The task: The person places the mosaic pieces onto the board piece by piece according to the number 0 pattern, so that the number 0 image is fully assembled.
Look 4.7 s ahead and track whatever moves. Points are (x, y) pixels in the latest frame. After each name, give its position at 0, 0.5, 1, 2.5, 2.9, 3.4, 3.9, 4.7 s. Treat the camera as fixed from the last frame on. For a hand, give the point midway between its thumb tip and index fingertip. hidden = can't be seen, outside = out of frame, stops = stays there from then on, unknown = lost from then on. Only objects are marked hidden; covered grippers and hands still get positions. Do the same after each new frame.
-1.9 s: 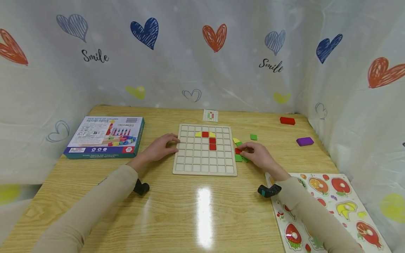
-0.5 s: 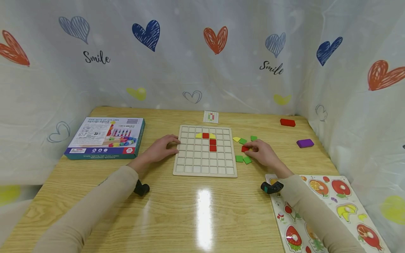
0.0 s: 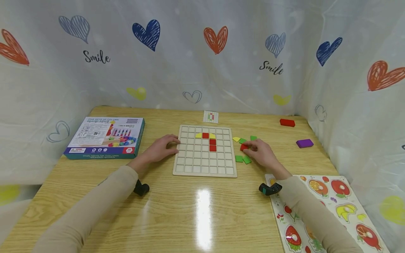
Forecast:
red square tile: (244, 147) (239, 146) (225, 152) (213, 155) stops
right hand: (243, 148) (236, 146) (223, 152) (212, 155) (212, 154) (227, 149) (252, 146) (250, 153)

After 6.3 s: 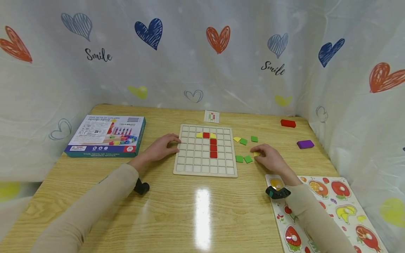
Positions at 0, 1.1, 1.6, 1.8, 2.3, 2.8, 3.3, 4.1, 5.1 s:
yellow quarter-circle tile: (256, 154) (248, 153) (223, 159) (216, 162) (214, 161) stops
right hand: (252, 154) (245, 154) (220, 161) (213, 164) (210, 163) (211, 162) (210, 162) (237, 153) (245, 159)

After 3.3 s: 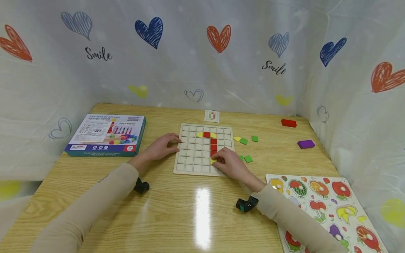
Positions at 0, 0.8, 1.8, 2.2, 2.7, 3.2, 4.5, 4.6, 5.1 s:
green square tile: (248, 159) hidden (248, 159) (249, 157) (249, 157) (250, 155) (206, 162) stops
right hand: (211, 162) (237, 152) (245, 159) (245, 158) (246, 157) (247, 155) (206, 161) stops

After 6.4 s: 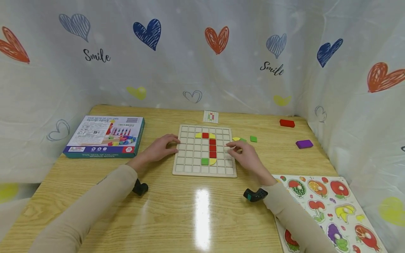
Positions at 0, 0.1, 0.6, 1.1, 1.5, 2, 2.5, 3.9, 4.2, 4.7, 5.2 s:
yellow quarter-circle tile: (236, 138) (236, 138) (236, 138) (236, 140) (242, 145) (241, 146) (243, 146) (234, 147) (212, 158) (198, 160) (196, 160)
right hand: (226, 149) (231, 145) (239, 141) (236, 140) (241, 143) (240, 146) (240, 146) (230, 148) (209, 158) (194, 162) (194, 161)

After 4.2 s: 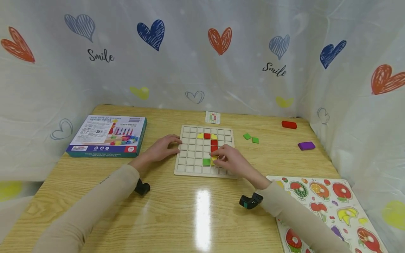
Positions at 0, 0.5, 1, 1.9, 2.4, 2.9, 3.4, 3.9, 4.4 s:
yellow quarter-circle tile: (214, 158) (199, 161) stops
right hand: (211, 159) (196, 162) (196, 161) (198, 160) (228, 146) (258, 135) (252, 138) stops

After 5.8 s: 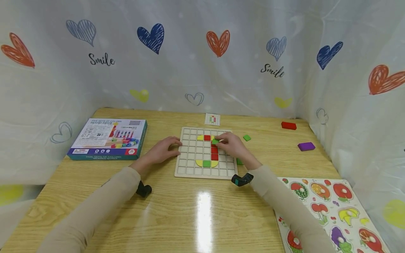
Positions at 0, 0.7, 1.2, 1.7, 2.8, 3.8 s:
green square tile: (215, 142) (201, 143) stops
right hand: (214, 141) (200, 143) (199, 142) (198, 142) (235, 146) (237, 160)

